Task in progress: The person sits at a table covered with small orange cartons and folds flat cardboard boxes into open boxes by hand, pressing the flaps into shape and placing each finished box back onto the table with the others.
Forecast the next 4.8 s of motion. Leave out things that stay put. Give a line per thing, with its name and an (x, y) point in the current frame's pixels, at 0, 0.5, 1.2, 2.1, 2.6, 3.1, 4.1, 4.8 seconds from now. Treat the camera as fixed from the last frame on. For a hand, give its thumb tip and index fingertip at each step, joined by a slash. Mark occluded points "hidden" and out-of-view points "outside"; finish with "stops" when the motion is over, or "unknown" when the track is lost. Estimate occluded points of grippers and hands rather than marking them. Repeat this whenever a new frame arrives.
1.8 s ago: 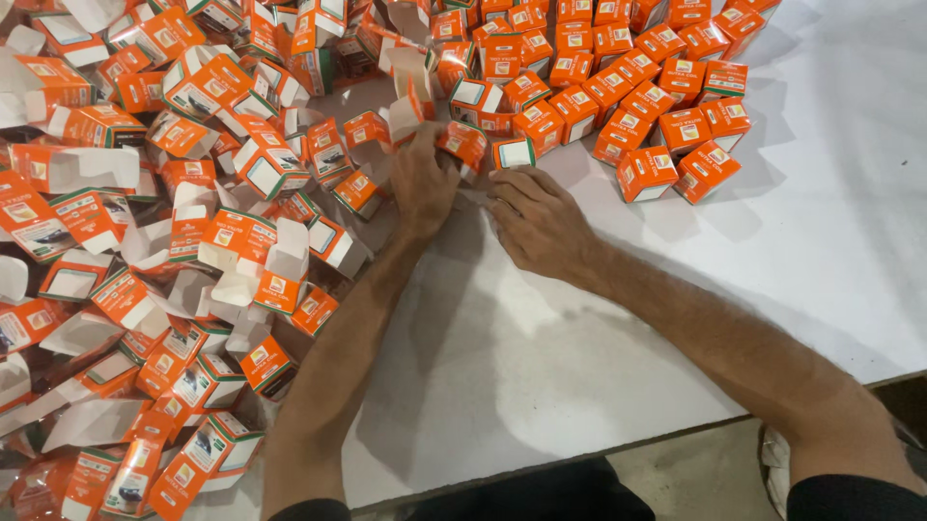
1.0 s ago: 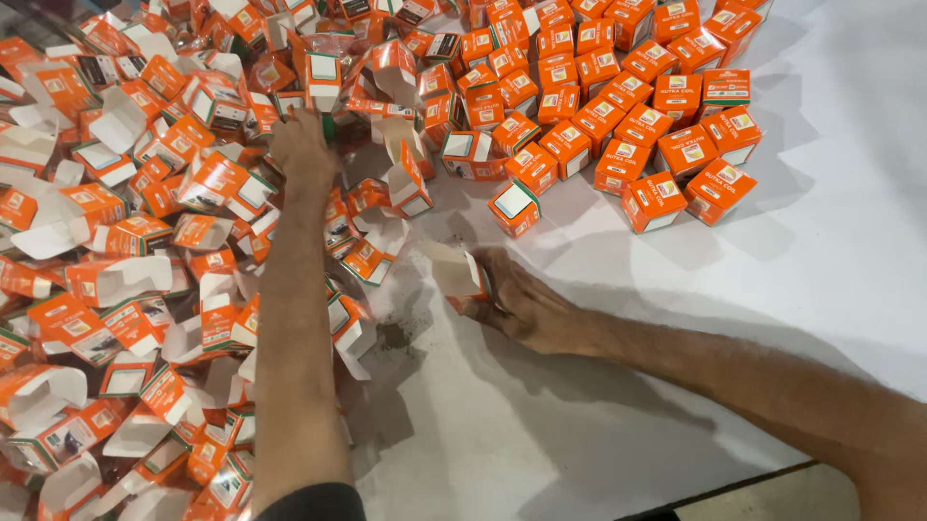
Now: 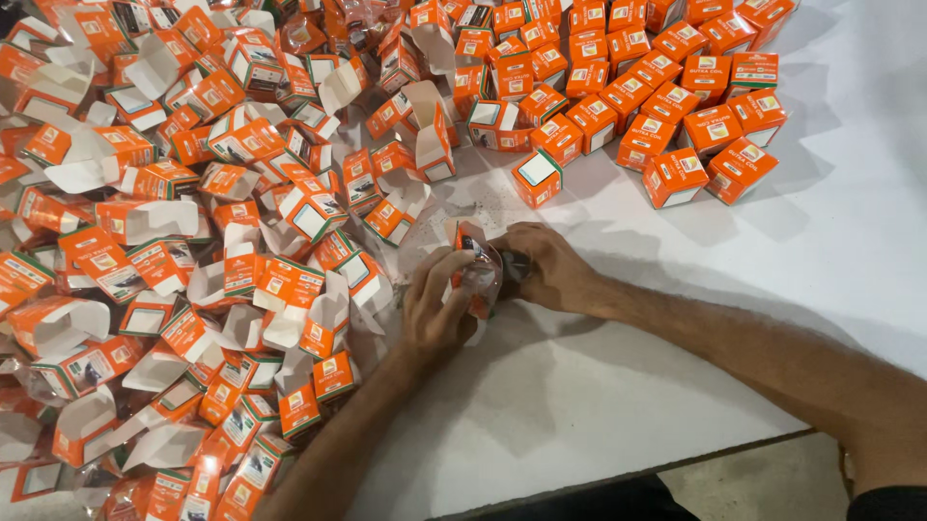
small orange carton: (500, 263) (494, 271) (472, 270) (478, 277) (485, 280) (495, 275) (527, 191) (552, 153)
small orange carton: (392, 162) (392, 162) (392, 162) (392, 162) (392, 162) (392, 162) (392, 162) (502, 228)
left hand: (471, 299)/(474, 277) (477, 263)/(472, 246) (466, 265)/(464, 253) (470, 276)/(473, 248) (483, 310)/(483, 273) (487, 299)/(478, 284) (447, 228)/(431, 205) (395, 83)/(391, 86)
right hand: (499, 296)/(486, 251) (498, 298)/(481, 255) (497, 293)/(479, 245) (500, 303)/(486, 266) (500, 303)/(511, 249) (499, 305)/(507, 248) (526, 213)/(530, 161) (503, 256)/(504, 196)

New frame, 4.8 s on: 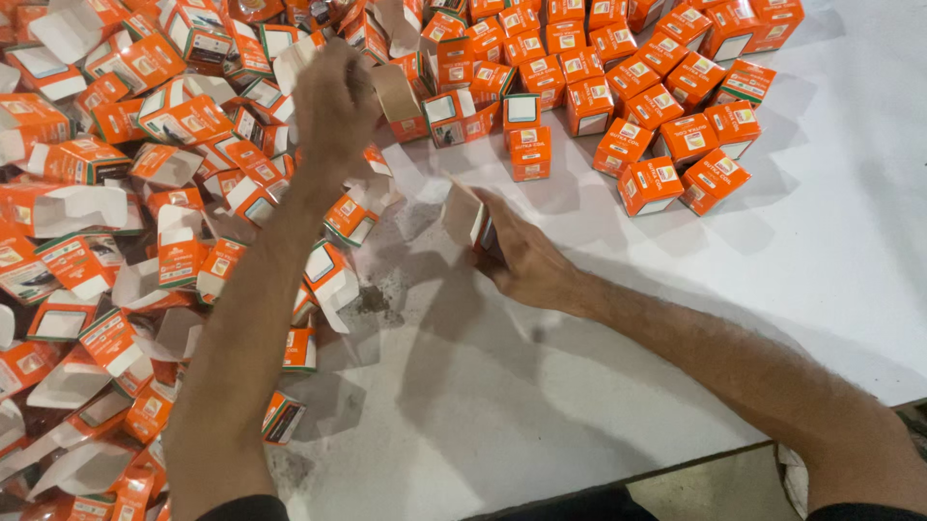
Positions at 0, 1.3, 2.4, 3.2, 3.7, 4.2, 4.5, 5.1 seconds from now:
small orange carton: (472, 224) (476, 266) (437, 272) (443, 275) (457, 272) (461, 264) (495, 176) (505, 154)
small orange carton: (349, 220) (349, 220) (349, 220) (349, 220) (349, 220) (349, 220) (349, 220) (411, 196)
orange plastic-wrapped packet: (358, 72) (461, 287) (442, 274) hidden hidden hidden hidden hidden
left hand: (361, 62)/(356, 65) (464, 308)/(441, 268) (444, 261)/(443, 246) (433, 266)/(441, 254) (450, 291)/(446, 262) (450, 294)/(448, 283) (426, 246)/(405, 200) (428, 223)/(414, 201)
right hand: (473, 256)/(475, 192) (470, 295)/(452, 248) (483, 295)/(444, 245) (472, 296)/(447, 271) (469, 286)/(470, 243) (465, 295)/(457, 231) (499, 220)/(492, 157) (465, 287)/(463, 195)

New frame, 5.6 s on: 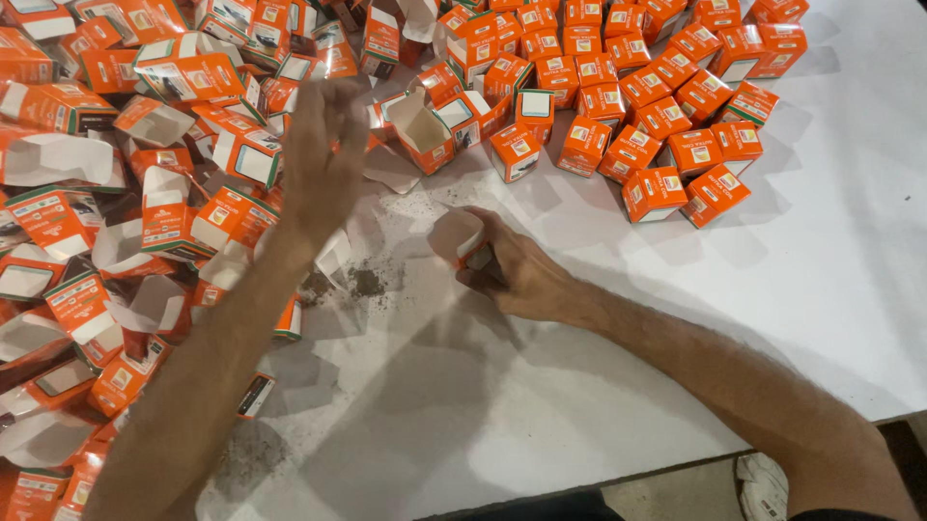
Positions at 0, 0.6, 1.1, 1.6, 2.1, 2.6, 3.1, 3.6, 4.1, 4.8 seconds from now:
small orange carton: (466, 246) (460, 243) (454, 240) (452, 239) (450, 239) (448, 248) (467, 289) (421, 297) (417, 301) (422, 295)
orange plastic-wrapped packet: hidden hidden hidden hidden (335, 93) (353, 155) (440, 291) (411, 296) (411, 294) (420, 293)
left hand: (357, 110)/(349, 98) (382, 105)/(358, 68) (303, 5)/outside (329, 56)/(327, 52) (328, 123)/(339, 86) (370, 203)/(327, 143) (428, 306)/(440, 280) (426, 293)/(404, 258) (398, 301)/(391, 270) (413, 313)/(416, 276)
right hand: (467, 280)/(463, 211) (464, 285)/(452, 211) (464, 285)/(444, 212) (466, 289)/(444, 212) (457, 287)/(442, 212) (457, 282)/(445, 224) (478, 310)/(445, 255) (446, 321)/(427, 271) (443, 338)/(429, 279) (471, 348)/(430, 283)

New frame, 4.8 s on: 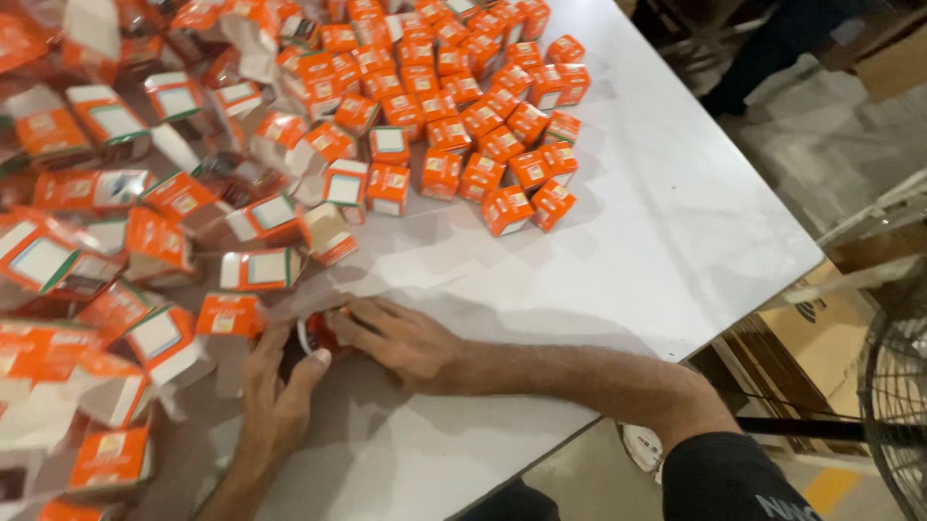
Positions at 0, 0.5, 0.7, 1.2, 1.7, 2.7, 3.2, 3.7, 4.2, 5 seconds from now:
small orange carton: (324, 331) (299, 344) (317, 341) (337, 338) (407, 219) (420, 212) stops
small orange carton: (327, 234) (327, 234) (327, 234) (327, 234) (327, 234) (351, 319) (367, 323) (373, 323) (342, 322) (337, 322)
orange plastic-wrapped packet: (239, 178) (239, 178) (239, 178) (239, 178) (239, 178) (254, 180) (351, 356) (350, 326) (349, 320) hidden
left hand: (317, 354)/(312, 314) (325, 325)/(317, 306) (343, 365)/(336, 327) (328, 375)/(331, 357) (335, 297)/(311, 257) (239, 196)/(243, 169) (340, 358)/(336, 353) (344, 319)/(332, 304) (336, 306)/(333, 297) (336, 314)/(328, 299)
right hand: (384, 373)/(331, 318) (378, 350)/(342, 328) (382, 359)/(355, 312) (378, 363)/(337, 314) (410, 265)/(396, 211) (367, 352)/(350, 294) (372, 353)/(347, 311) (375, 348)/(353, 298) (375, 346)/(352, 292) (376, 342)/(341, 304)

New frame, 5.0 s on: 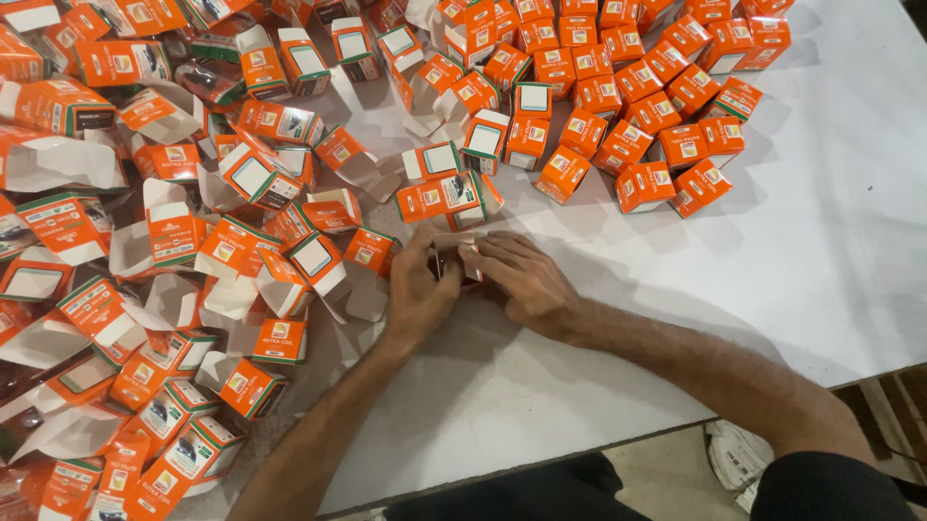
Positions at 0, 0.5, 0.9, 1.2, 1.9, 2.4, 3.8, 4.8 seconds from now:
small orange carton: (458, 263) (459, 265) (472, 265) (473, 268) (535, 179) stops
small orange carton: (430, 162) (430, 162) (430, 162) (430, 162) (485, 194) (457, 281) (475, 280) (461, 277)
orange plastic-wrapped packet: (210, 82) (210, 82) (210, 82) (210, 82) (210, 82) (200, 54) (465, 301) (454, 276)
left hand: (458, 256)/(453, 241) (458, 257)/(457, 240) (462, 288)/(461, 268) (465, 299)/(459, 287) (463, 181)/(468, 161) (251, 95)/(210, 57) (461, 312)/(467, 279) (455, 298)/(444, 244)
right hand: (489, 289)/(465, 247) (486, 291)/(474, 263) (495, 296)/(489, 255) (495, 301)/(479, 249) (489, 243)/(529, 164) (459, 320)/(457, 268) (478, 311)/(468, 260) (473, 305)/(467, 255)

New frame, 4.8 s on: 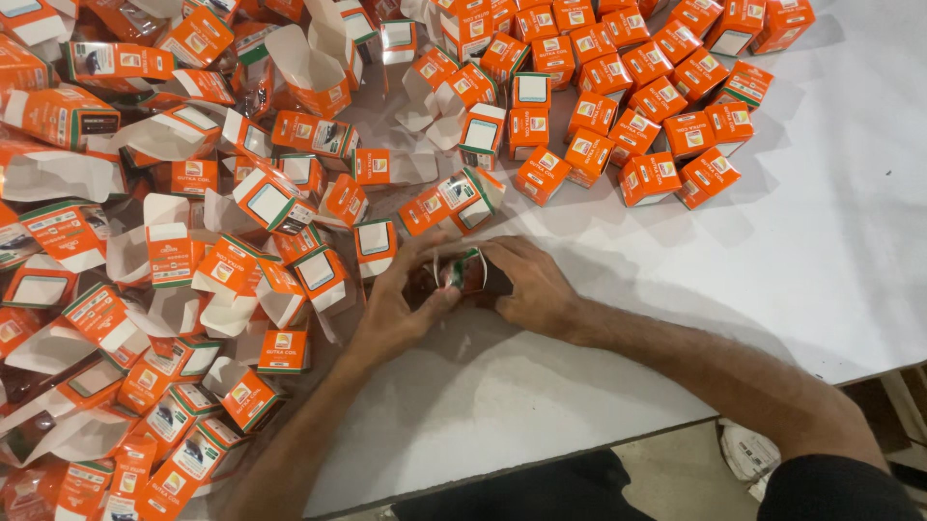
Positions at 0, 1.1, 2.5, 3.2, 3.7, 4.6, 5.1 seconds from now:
small orange carton: (540, 175) (540, 175) (545, 157) stops
small orange carton: (461, 275) (457, 274) (591, 151) stops
small orange carton: (450, 203) (450, 203) (472, 189) (499, 266) (502, 273) (443, 285) (455, 269)
left hand: (457, 295)/(445, 241) (452, 273)/(454, 255) (474, 204)/(472, 148) (482, 265)/(476, 248) (485, 282)/(480, 262) (437, 239)/(442, 233) (314, 106)/(304, 77)
right hand: (477, 301)/(469, 251) (475, 303)/(475, 279) (550, 177)/(564, 118) (488, 291)/(494, 206) (493, 299)/(491, 214) (488, 320)/(471, 235) (470, 299)/(456, 238)

